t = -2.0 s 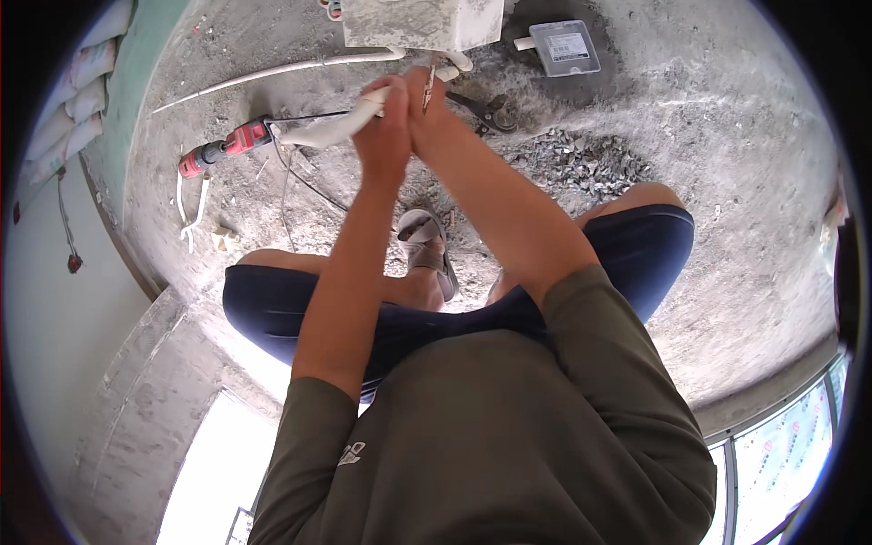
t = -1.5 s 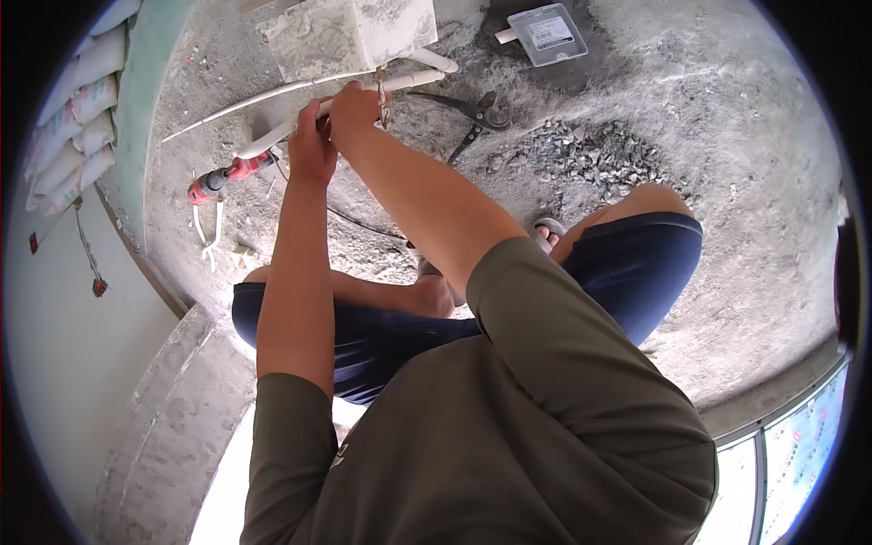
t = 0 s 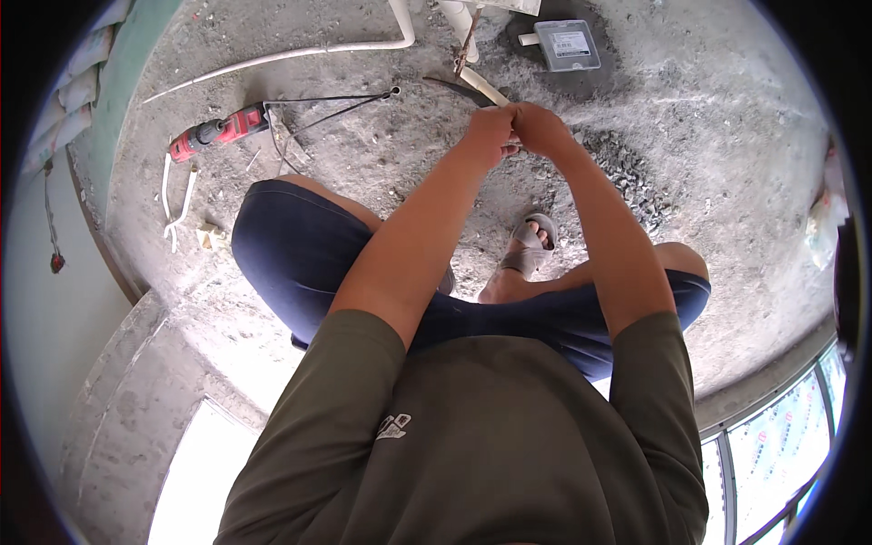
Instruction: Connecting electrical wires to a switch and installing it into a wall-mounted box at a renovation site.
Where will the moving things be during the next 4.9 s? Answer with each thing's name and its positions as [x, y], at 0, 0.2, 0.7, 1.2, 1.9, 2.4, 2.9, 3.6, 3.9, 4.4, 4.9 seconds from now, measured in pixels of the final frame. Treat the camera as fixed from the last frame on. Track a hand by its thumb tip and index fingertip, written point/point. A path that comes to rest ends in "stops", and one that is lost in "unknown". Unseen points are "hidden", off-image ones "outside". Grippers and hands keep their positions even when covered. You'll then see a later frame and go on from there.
short white PVC conduit pipe: [518, 116] [548, 109] [505, 143] [498, 154] [579, 144] [667, 283] [605, 366] stops
black pipe cutter: [461, 91] [461, 91] [461, 91] [461, 91] [461, 91] [461, 91] [461, 91] [461, 91] [464, 111] [470, 144] [475, 176]
left hand: [513, 103]/[519, 111] [517, 95]/[525, 103] [505, 106]/[506, 118] [492, 107]/[496, 116] [525, 81]/[538, 96] [467, 70]/[453, 47] [388, 83]/[390, 72] outside outside outside [208, 101]/[211, 71]
right hand: [509, 122]/[520, 121] [537, 114]/[545, 114] [495, 140]/[500, 144] [482, 126]/[482, 140] [559, 119]/[558, 133] [652, 278]/[660, 278] [705, 243]/[709, 234] [492, 157]/[480, 148] [486, 130]/[483, 120] [483, 177]/[481, 167] [505, 178]/[502, 161]

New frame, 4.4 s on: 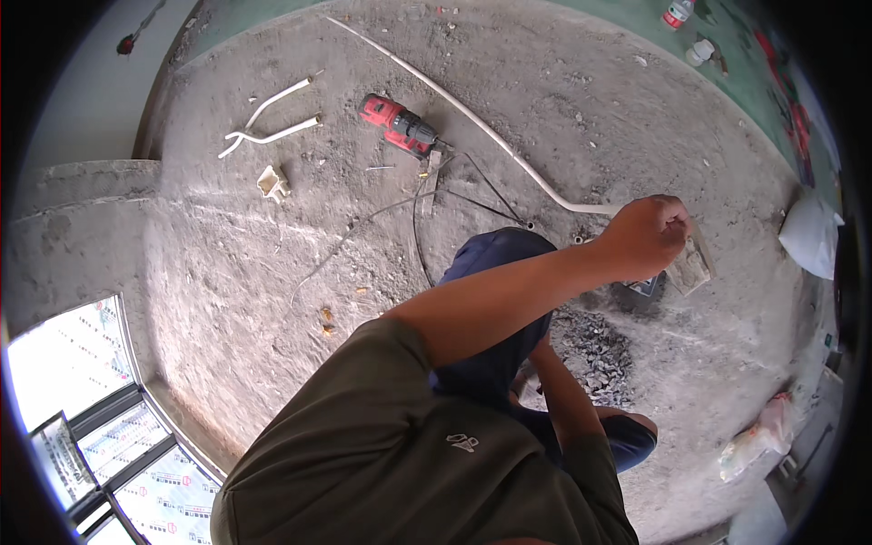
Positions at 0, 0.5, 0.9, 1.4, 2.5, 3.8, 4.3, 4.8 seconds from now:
red cordless drill: [399, 124] [399, 124] [405, 133] [403, 151] [382, 124] [354, 130] [375, 124] [338, 168]
black pipe cutter: [541, 292] [534, 320] [534, 327] stops
thin metal nail: [379, 168] [379, 168] [379, 168] [379, 168] [379, 168] [361, 166] hidden hidden
left hand: [681, 232]/[682, 231] [457, 121]/[476, 103] [390, 132]/[411, 115] [419, 151]/[409, 139] [379, 117]/[388, 85] [366, 177]/[366, 170] [382, 126]/[380, 99] [342, 156]/[329, 146]
right hand: [514, 316]/[516, 308] [542, 330]/[546, 317] [568, 343]/[575, 326] [565, 328]/[578, 300] [567, 345]/[574, 323] [556, 378]/[563, 363] [566, 360]/[572, 341] [525, 365]/[526, 353]

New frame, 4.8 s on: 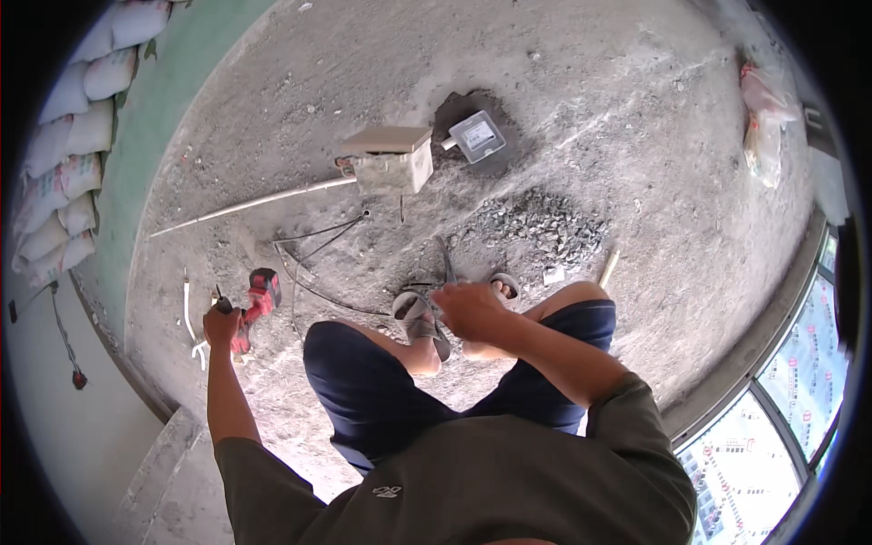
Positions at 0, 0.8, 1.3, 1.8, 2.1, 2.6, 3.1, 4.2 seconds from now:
red cordless drill: [247, 311] hidden hidden hidden hidden hidden [208, 64] [246, 125]

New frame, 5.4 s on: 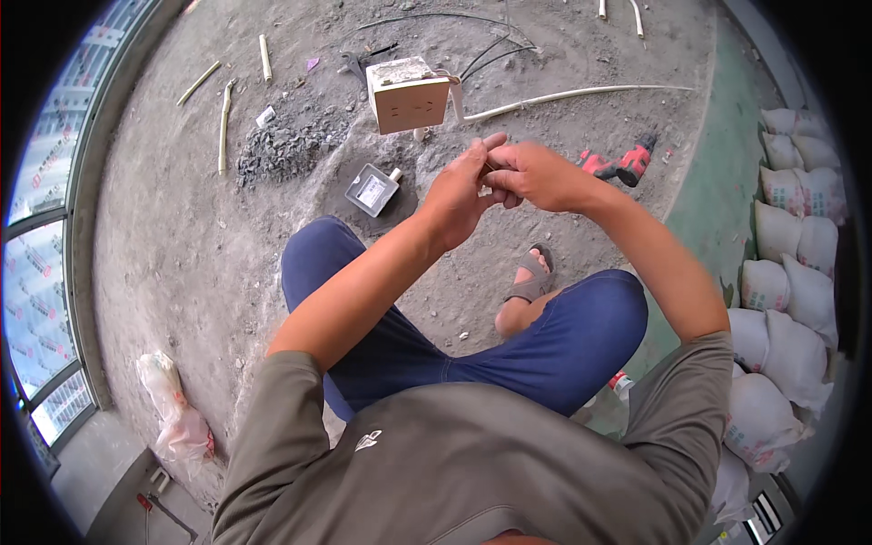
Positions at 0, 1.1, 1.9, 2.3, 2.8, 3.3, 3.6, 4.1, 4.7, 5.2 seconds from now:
square socket faceplate: [411, 106] [424, 96] [418, 89] [408, 91] [398, 89] [408, 96] [411, 96] [406, 99] [405, 107] [407, 106]
thin metal nail: hidden [439, 87] [421, 93] [415, 96] [408, 101] [418, 111] [415, 112] [410, 113] hidden hidden
left hand: [479, 141]/[502, 141] [377, 67]/[415, 87] [380, 70]/[403, 86] [389, 72]/[419, 87] [377, 73]/[404, 81] [382, 72]/[413, 84] [381, 74]/[414, 85] [382, 78]/[414, 89] [382, 87]/[414, 95] [385, 88]/[415, 93]
right hand: [492, 173]/[487, 180] [449, 98]/[442, 105] [424, 110]/[429, 109] [435, 107]/[438, 101] [411, 109]/[414, 124] [438, 119]/[420, 113] [443, 118]/[418, 113] [424, 124]/[413, 123] [409, 127]/[397, 139] [422, 127]/[415, 137]

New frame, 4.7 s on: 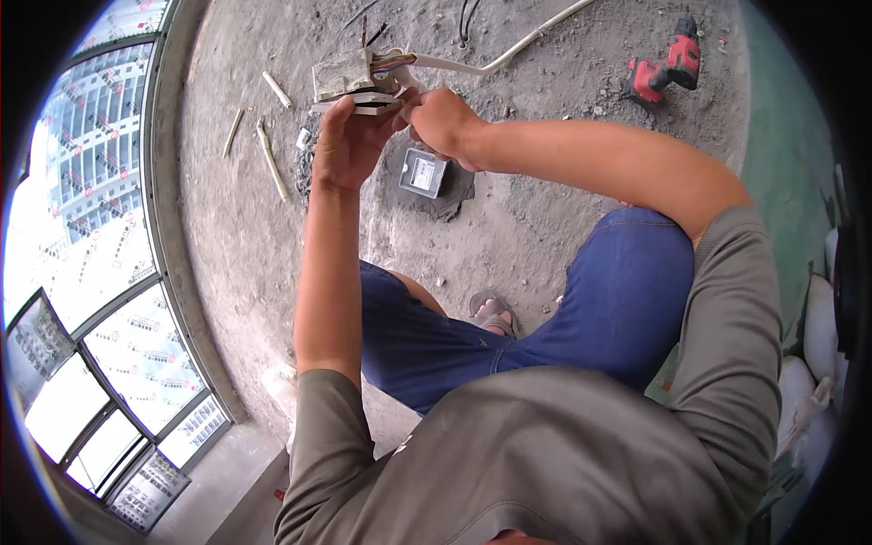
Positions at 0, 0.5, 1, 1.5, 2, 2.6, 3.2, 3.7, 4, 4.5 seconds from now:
square socket faceplate: [360, 108] [364, 102] [360, 103] [355, 107] [395, 140] [687, 172] [722, 184] stops
thin metal nail: hidden hidden hidden [399, 99] [569, 137] [683, 195] [728, 212] [712, 203] hidden hidden
left hand: [346, 92]/[389, 80] [350, 91]/[390, 78] [342, 87]/[388, 76] [341, 92]/[383, 80] [375, 124]/[394, 128] [506, 157]/[497, 151] [419, 137]/[436, 137] [415, 140]/[429, 137] [384, 138]/[390, 126] [314, 112]/[329, 99]
right hand: [406, 111]/[400, 128] [419, 105]/[420, 117] [427, 94]/[422, 94] [421, 116]/[413, 119] [468, 138]/[467, 122] [695, 197]/[691, 196] [721, 212]/[719, 212] [710, 204]/[706, 205] [737, 240]/[736, 244] [658, 76]/[680, 68]

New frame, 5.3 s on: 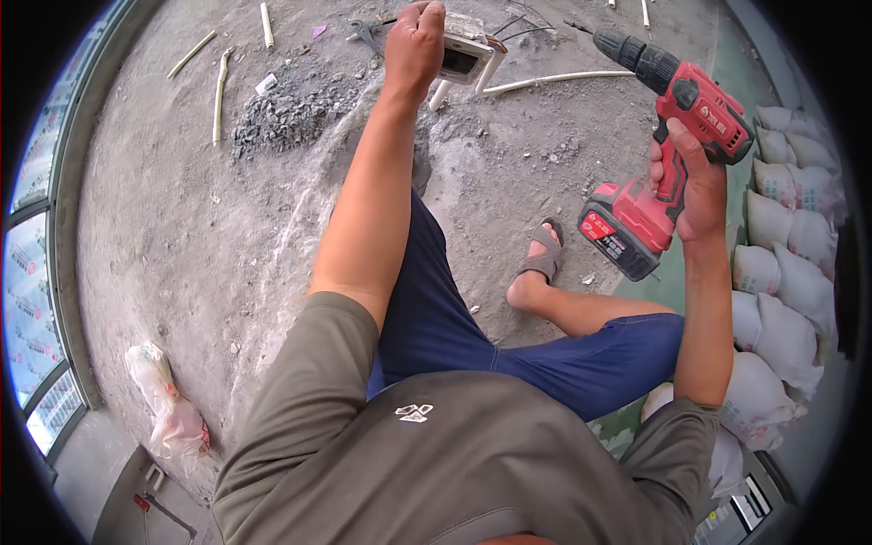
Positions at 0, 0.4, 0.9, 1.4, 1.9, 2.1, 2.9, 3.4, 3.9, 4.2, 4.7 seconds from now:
red cordless drill: [670, 143] [499, 215] [489, 189] [463, 183] [471, 172] [473, 172] [476, 179] [476, 191] [468, 187] [475, 189] [485, 187]
left hand: [437, 1]/[433, 2] [440, 5]/[449, 20] [435, 11]/[459, 28] [439, 22]/[459, 38] [455, 23]/[463, 38] [451, 31]/[455, 40] [446, 41]/[458, 47] [437, 31]/[456, 42] stops
right hand: [671, 131]/[662, 125] [483, 232]/[486, 204] [473, 209]/[484, 187] [454, 203]/[461, 181] [464, 191]/[469, 171] [465, 194]/[466, 171] [458, 201]/[462, 184] [455, 212]/[463, 193] [460, 209]/[464, 189] [460, 210]/[466, 186] [467, 209]/[468, 182]

